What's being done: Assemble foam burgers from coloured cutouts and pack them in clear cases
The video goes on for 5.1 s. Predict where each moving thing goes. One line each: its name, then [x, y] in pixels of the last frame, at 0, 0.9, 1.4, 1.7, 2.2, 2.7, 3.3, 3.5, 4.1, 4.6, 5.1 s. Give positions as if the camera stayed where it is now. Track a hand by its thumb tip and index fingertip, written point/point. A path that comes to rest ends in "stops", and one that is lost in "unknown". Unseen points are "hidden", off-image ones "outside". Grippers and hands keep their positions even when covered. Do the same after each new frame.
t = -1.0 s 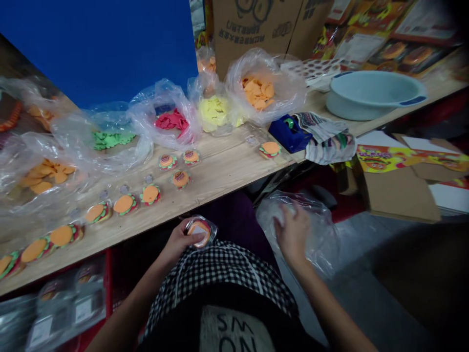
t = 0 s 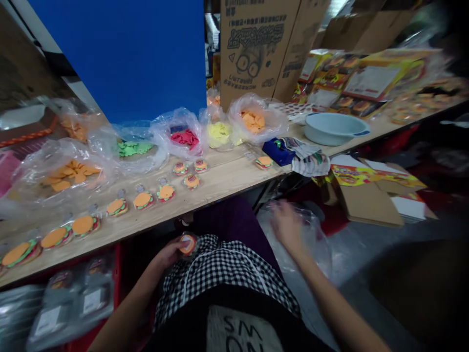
small foam burger in clear case: [188, 244] [162, 239] [178, 237] [202, 202] [212, 183] [220, 169] [229, 176] [229, 175] [230, 178] [234, 184] [234, 186]
left hand: [192, 243]/[194, 239] [165, 244]/[160, 230] [183, 232]/[180, 227] [212, 196]/[204, 184] [222, 166]/[229, 157] [223, 160]/[225, 155] [233, 163]/[237, 159] [236, 168]/[231, 163] [238, 175]/[233, 158] [239, 182]/[241, 164] [239, 183]/[242, 166]
right hand: [271, 220]/[268, 207] [306, 223]/[305, 224] [249, 224]/[247, 222] [274, 191]/[277, 187] [259, 165]/[278, 149] [259, 168]/[272, 154] [287, 145]/[290, 148] [287, 143]/[292, 146] [292, 153]/[297, 157] [254, 174]/[255, 174] [246, 180]/[250, 181]

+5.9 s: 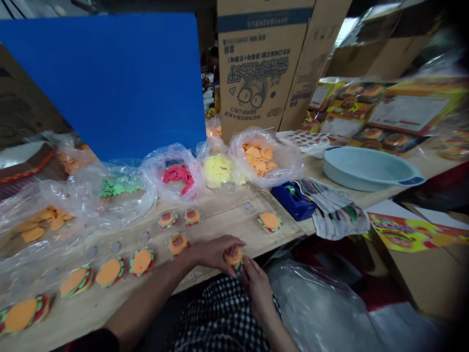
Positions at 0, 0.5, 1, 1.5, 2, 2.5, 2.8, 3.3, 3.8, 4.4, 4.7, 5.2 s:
small foam burger in clear case: [234, 256] [218, 218] [215, 213] stops
foam burger with green lettuce in clear case: [270, 222] [270, 222] [270, 222] [276, 217] [276, 220] [277, 218] [273, 227] [269, 277] [261, 260] [268, 308] [265, 304] [264, 309]
left hand: [236, 278]/[246, 244] [218, 228]/[230, 215] [244, 195]/[244, 198] [267, 197]/[268, 199] [281, 218]/[272, 202] [281, 229]/[271, 203] [277, 243]/[261, 207] [275, 283]/[262, 246] [264, 251]/[253, 240] [270, 322]/[271, 268] [267, 321]/[272, 270] [266, 321]/[272, 279]
right hand: [245, 257]/[240, 257] [265, 244]/[264, 244] [282, 221]/[282, 221] [283, 222]/[286, 223] [282, 222]/[285, 224] [285, 223]/[284, 227] [288, 229]/[282, 238] [280, 263]/[279, 272] [273, 267]/[272, 281] [262, 283]/[266, 293] [261, 280]/[261, 288] [257, 273]/[266, 284]

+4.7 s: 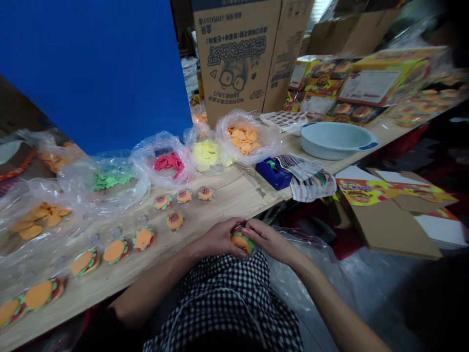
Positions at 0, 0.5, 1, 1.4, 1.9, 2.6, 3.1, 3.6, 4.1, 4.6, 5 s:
foam burger with green lettuce in clear case: [243, 242] [242, 245] [235, 238] [247, 296] [248, 310] [244, 310] [245, 315] [244, 309] [248, 306] [243, 258] [243, 240]
left hand: [248, 259]/[252, 225] [247, 259]/[252, 231] [242, 251]/[243, 229] [255, 316]/[251, 280] [245, 293]/[247, 293] [238, 290]/[239, 299] [244, 298]/[245, 304] [240, 293]/[240, 299] [246, 307]/[244, 288] [247, 256]/[241, 239] [244, 233]/[239, 221]
right hand: [242, 231]/[244, 238] [239, 227]/[247, 235] [242, 230]/[251, 239] [245, 284]/[252, 288] [247, 298]/[255, 306] [248, 303]/[255, 310] [246, 307]/[250, 314] [250, 305]/[255, 312] [256, 298]/[263, 309] [255, 246]/[259, 259] [257, 233]/[259, 248]

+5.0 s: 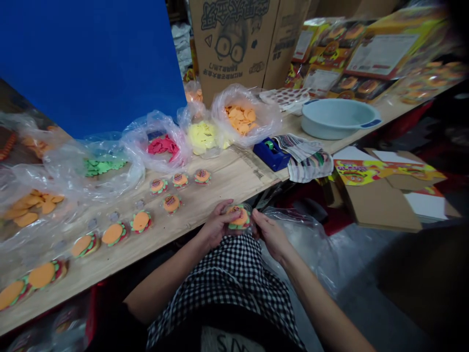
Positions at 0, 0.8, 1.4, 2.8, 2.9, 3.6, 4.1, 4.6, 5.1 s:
foam burger with green lettuce in clear case: [239, 219] [235, 197] [234, 191] [221, 190] [220, 190] [225, 192] [230, 199] [227, 204] [233, 223]
left hand: [240, 212]/[234, 201] [238, 193]/[226, 191] [235, 188]/[225, 187] [221, 186]/[212, 182] [221, 187]/[212, 182] [228, 191]/[219, 180] [233, 199]/[225, 185] [231, 207]/[221, 189] [236, 233]/[228, 205]
right hand: [252, 212]/[254, 226] [239, 209]/[239, 216] [239, 204]/[237, 208] [277, 150]/[282, 152] [281, 149]/[285, 153] [276, 165]/[278, 167] [242, 187]/[240, 174] [260, 190]/[260, 192] [247, 219]/[249, 230]

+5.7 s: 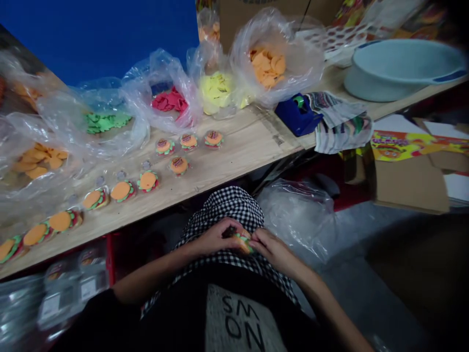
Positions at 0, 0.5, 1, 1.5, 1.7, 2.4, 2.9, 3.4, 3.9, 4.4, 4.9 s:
foam burger with green lettuce in clear case: [243, 242] [243, 244] [249, 234] [245, 240] [244, 241] [244, 242] [243, 207] [246, 205] [243, 193] [247, 179] [252, 152]
left hand: [240, 244]/[244, 231] [244, 236]/[246, 239] [247, 229]/[245, 218] [247, 254]/[251, 233] [245, 237]/[248, 234] [247, 240]/[245, 235] [242, 202]/[240, 190] [248, 200]/[245, 186] [242, 187]/[238, 177] [244, 182]/[226, 164] [200, 171]/[200, 158]
right hand: [250, 242]/[255, 248] [246, 249]/[250, 254] [259, 233]/[262, 243] [257, 235]/[257, 232] [253, 239]/[256, 241] [252, 237]/[255, 242] [273, 200]/[265, 214] [261, 196]/[264, 210] [273, 183]/[260, 197] [259, 183]/[256, 191] [259, 147]/[264, 156]

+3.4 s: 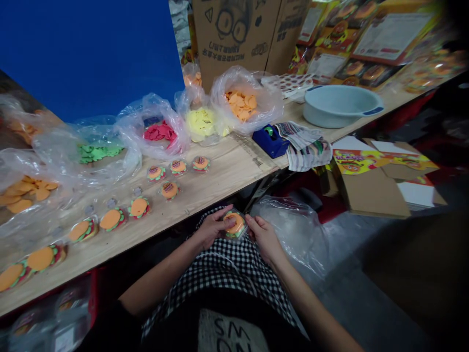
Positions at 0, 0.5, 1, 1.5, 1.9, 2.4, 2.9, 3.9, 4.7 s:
foam burger with green lettuce in clear case: [234, 226] [230, 214] [232, 201] [236, 175] [232, 172] [219, 190] [228, 198] [231, 267] [233, 261]
left hand: [235, 221]/[232, 207] [229, 209]/[225, 198] [229, 204]/[213, 188] [190, 195]/[190, 184] [207, 180]/[205, 174] [205, 176]/[214, 178] [219, 188]/[223, 184] [228, 256]/[230, 258] [231, 272]/[240, 245]
right hand: [246, 216]/[251, 229] [255, 204]/[246, 216] [243, 204]/[242, 211] [241, 171]/[247, 179] [240, 171]/[243, 179] [229, 184]/[231, 190] [243, 193]/[242, 199] [237, 261]/[243, 268] [238, 247]/[242, 254]

